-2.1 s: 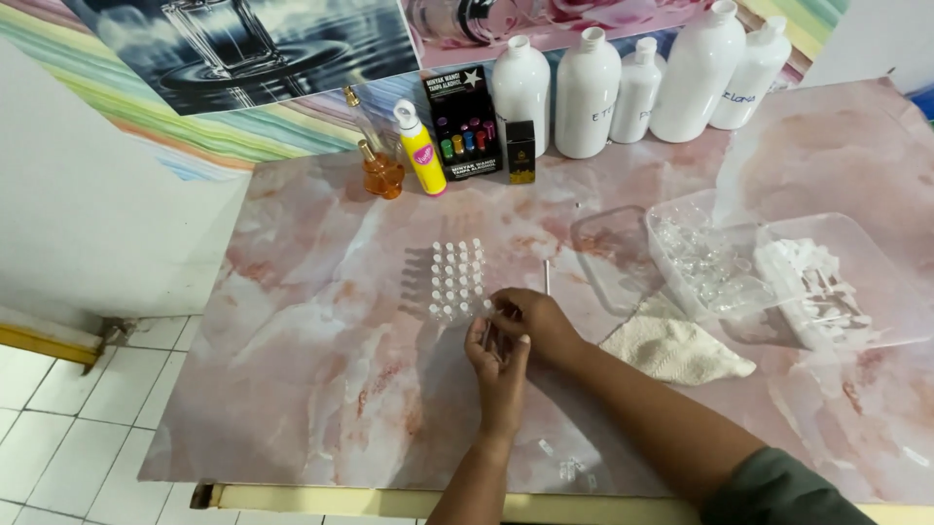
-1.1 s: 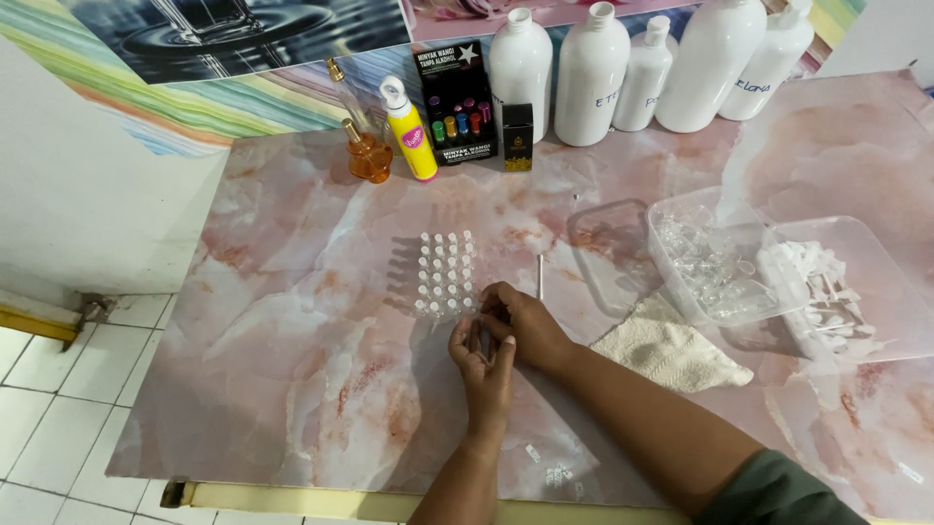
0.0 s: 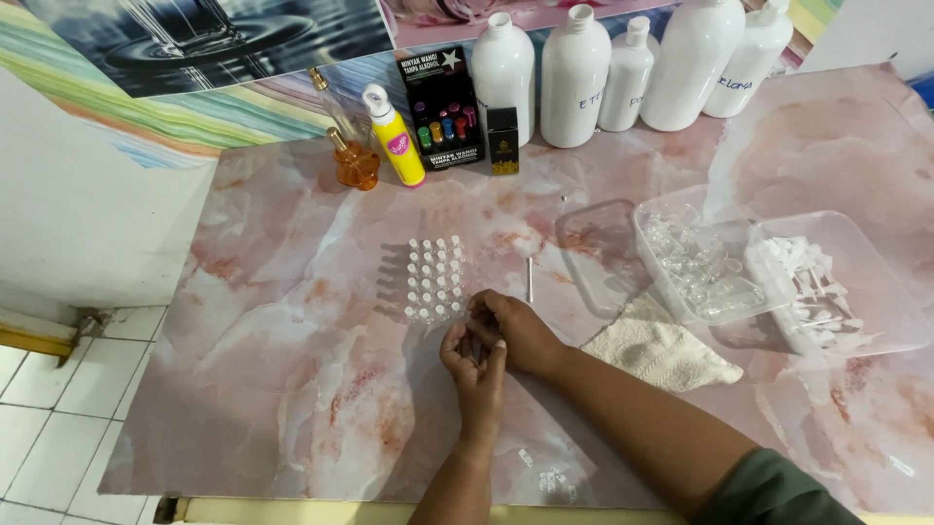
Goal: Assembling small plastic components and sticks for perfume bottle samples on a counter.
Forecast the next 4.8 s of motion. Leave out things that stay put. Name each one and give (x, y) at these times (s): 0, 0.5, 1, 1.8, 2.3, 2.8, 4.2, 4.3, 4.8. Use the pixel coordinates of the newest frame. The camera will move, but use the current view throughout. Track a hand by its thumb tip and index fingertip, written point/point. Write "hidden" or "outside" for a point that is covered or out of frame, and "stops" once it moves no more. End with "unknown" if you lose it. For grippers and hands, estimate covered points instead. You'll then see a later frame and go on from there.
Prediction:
left hand: (496, 346)/(460, 327) (537, 358)/(512, 316) (636, 334)/(611, 310) (751, 216)/(724, 210) (786, 220)/(730, 212) (766, 222)/(743, 208) (589, 309)/(578, 287) (592, 307)/(581, 286) (585, 301)/(586, 283)
right hand: (473, 325)/(472, 311) (503, 321)/(487, 322) (604, 333)/(609, 302) (734, 267)/(722, 240) (727, 271)/(720, 255) (746, 239)/(747, 214) (605, 288)/(601, 273) (606, 288)/(603, 272) (602, 290)/(597, 278)

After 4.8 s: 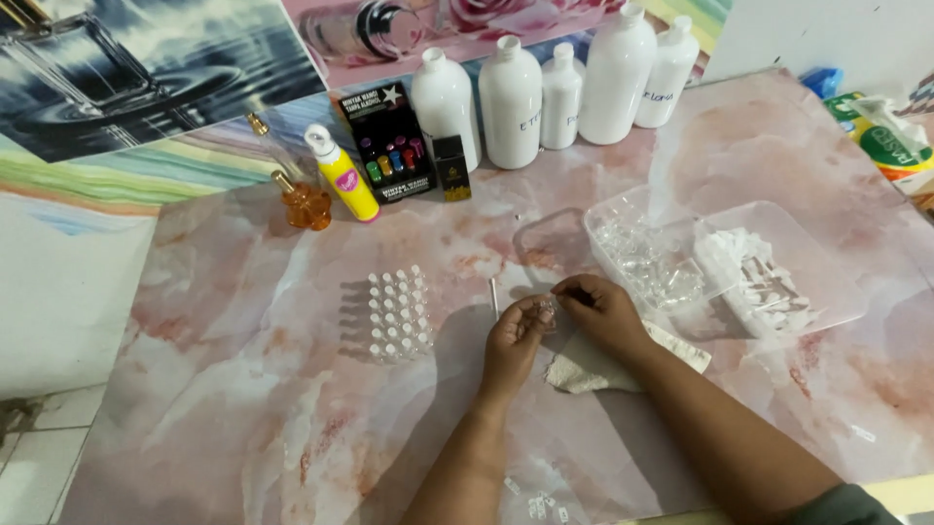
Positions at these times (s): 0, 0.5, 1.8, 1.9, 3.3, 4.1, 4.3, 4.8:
white cotton swab: (495, 298) (495, 298) (591, 298) (588, 300) (565, 334) (557, 329) (557, 328) (570, 316)
small clear plastic vials: (543, 311) (466, 314) (545, 329) (547, 328) (548, 332) (530, 332) stops
left hand: (546, 315)/(545, 297) (471, 315)/(458, 301) (536, 326)/(541, 317) (540, 328)/(545, 316) (530, 327)/(548, 320) (553, 344)/(547, 314) stops
right hand: (561, 302)/(556, 291) (529, 319)/(506, 297) (597, 292)/(601, 267) (593, 295)/(600, 269) (574, 326)/(571, 317) (579, 298)/(572, 311) (581, 300)/(575, 311) (594, 288)/(583, 300)

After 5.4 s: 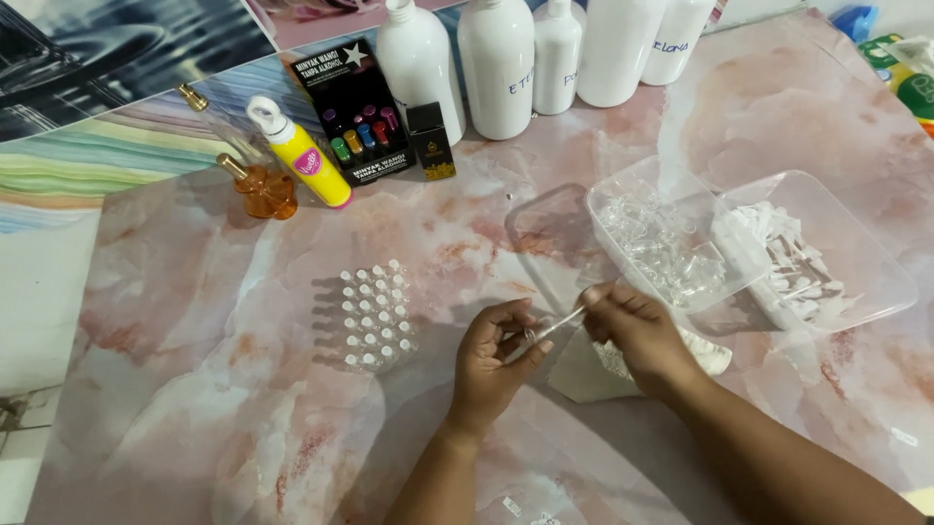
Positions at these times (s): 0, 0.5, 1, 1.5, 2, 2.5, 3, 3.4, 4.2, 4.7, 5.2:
small clear plastic vials: (530, 334) (531, 333) (531, 334) (534, 334) (527, 336) (525, 334) (524, 332) (544, 326) (551, 333) (539, 339) (531, 335)
left hand: (555, 345)/(531, 301) (555, 348)/(531, 302) (553, 344)/(529, 298) (546, 344)/(546, 321) (546, 343)/(530, 301) (544, 343)/(513, 292) (539, 336)/(509, 292) (555, 344)/(521, 290) (524, 337)/(533, 301) (521, 328)/(537, 312) (513, 327)/(535, 310)
right hand: (585, 293)/(581, 306) (599, 287)/(586, 295) (584, 301)/(574, 309) (584, 301)/(572, 313) (590, 299)/(578, 308) (591, 302)/(579, 315) (576, 310)/(575, 326) (586, 307)/(576, 311) (596, 330)/(587, 321) (575, 317)/(570, 332) (568, 317)/(565, 316)

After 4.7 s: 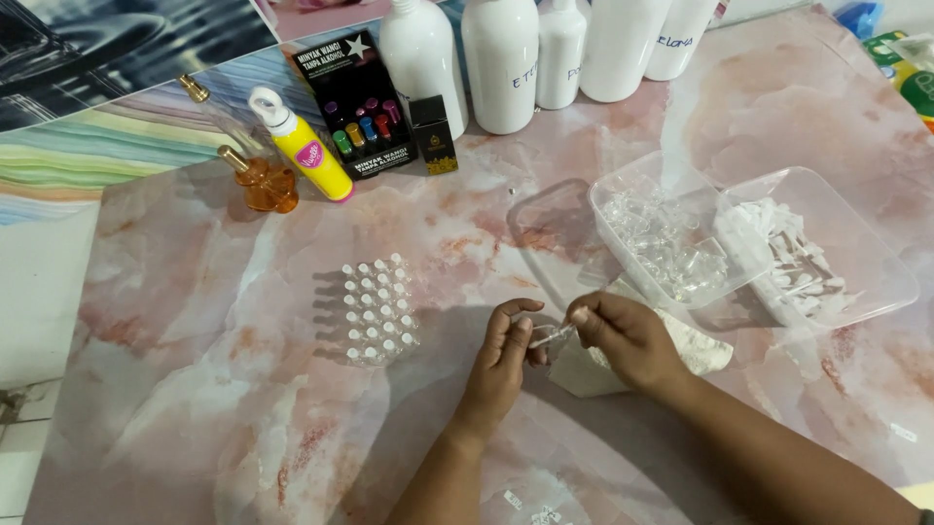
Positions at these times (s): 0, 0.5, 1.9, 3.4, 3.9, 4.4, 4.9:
white cotton swab: (558, 334) (547, 322) (566, 307) (546, 326) (540, 323) (543, 314) (557, 303)
small clear plastic vials: (541, 334) (533, 329) (535, 320) (531, 319) (527, 315) (523, 320) (517, 316)
left hand: (523, 323)/(539, 306) (515, 321)/(538, 304) (551, 331)/(544, 309) (545, 328)/(536, 306) (534, 322)/(529, 296) stops
right hand: (577, 311)/(572, 327) (571, 311)/(567, 311) (594, 288)/(577, 285) (561, 339)/(544, 331) (567, 343)/(551, 327) (565, 312)/(560, 307) (585, 291)/(563, 301)

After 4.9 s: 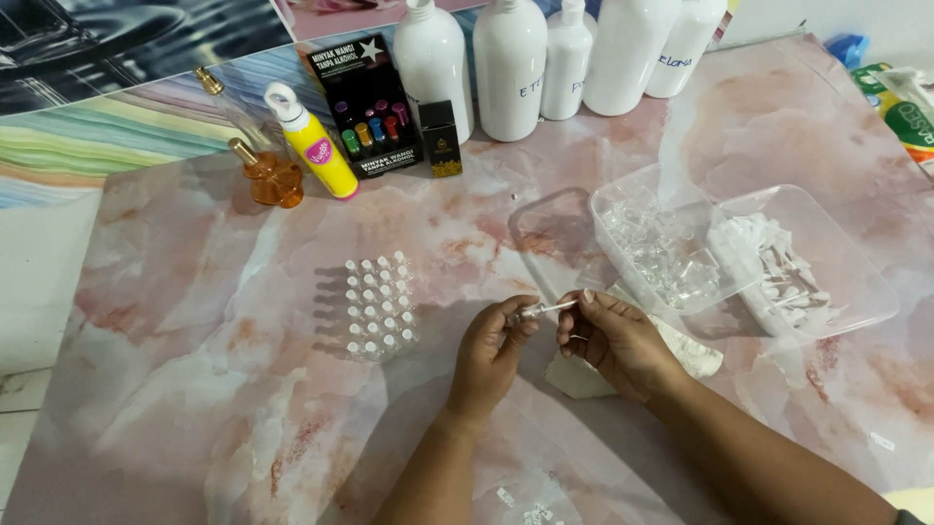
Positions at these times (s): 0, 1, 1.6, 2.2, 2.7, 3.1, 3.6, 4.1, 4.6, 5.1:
white cotton swab: (556, 306) hidden (547, 342) (561, 324) (548, 318) (550, 309) (550, 331) (547, 324) (550, 311) (553, 301)
small clear plastic vials: (518, 316) (527, 345) (528, 341) (513, 320) (523, 323) (521, 322) (530, 331) (532, 326) (485, 288) (484, 296)
left hand: (535, 322)/(534, 299) (513, 312)/(522, 367) (510, 312)/(527, 348) (491, 308)/(508, 336) (495, 308)/(514, 334) (496, 307)/(515, 334) (505, 312)/(521, 337) (509, 312)/(520, 345) (478, 298)/(488, 292) (483, 301)/(483, 293)
right hand: (584, 295)/(562, 304) (552, 386)/(531, 374) (576, 309)/(559, 314) (599, 290)/(575, 292) (592, 301)/(566, 302) (600, 300)/(575, 303) (592, 304)/(568, 312) (577, 313)/(559, 314) (574, 310)/(554, 306) (553, 306)/(552, 293)

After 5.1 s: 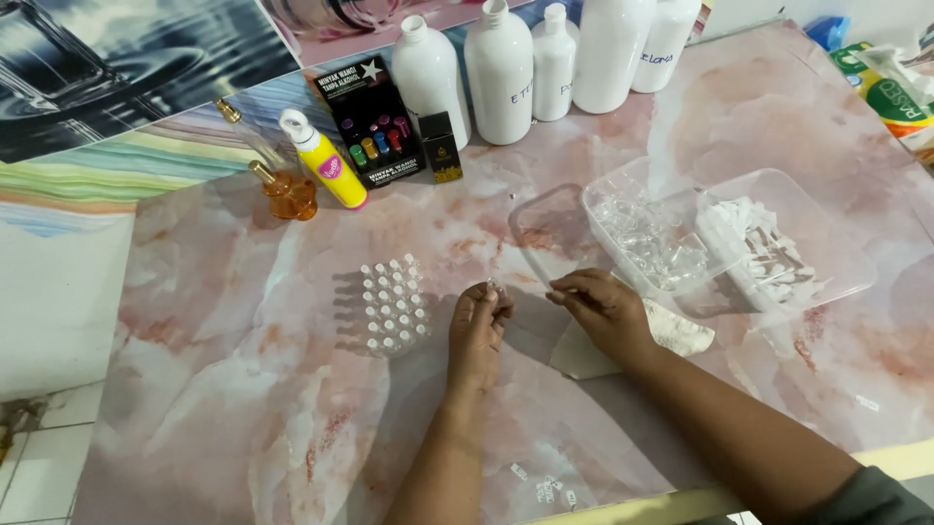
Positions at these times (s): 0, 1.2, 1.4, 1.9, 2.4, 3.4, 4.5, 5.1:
cream wiping cloth: (616, 344) (642, 321) (637, 314) (590, 338) (557, 318) (561, 331) (571, 343) (565, 339)
small clear plastic vials: (492, 289) (509, 309) (514, 309) (550, 325) (542, 329) (539, 339) (546, 344) hidden
left hand: (491, 294)/(491, 286) (509, 310)/(498, 282) (514, 314)/(497, 282) (554, 340)/(517, 281) (555, 339)/(511, 280) (560, 349)/(548, 301) (554, 351)/(554, 316) (560, 346)/(548, 323)
right hand: (556, 294)/(554, 283) (576, 371)/(580, 363) (574, 347)/(575, 335) (562, 305)/(565, 303) (555, 317)/(555, 307) (551, 324)/(551, 317) (567, 316)/(559, 305) (553, 326)/(540, 313)

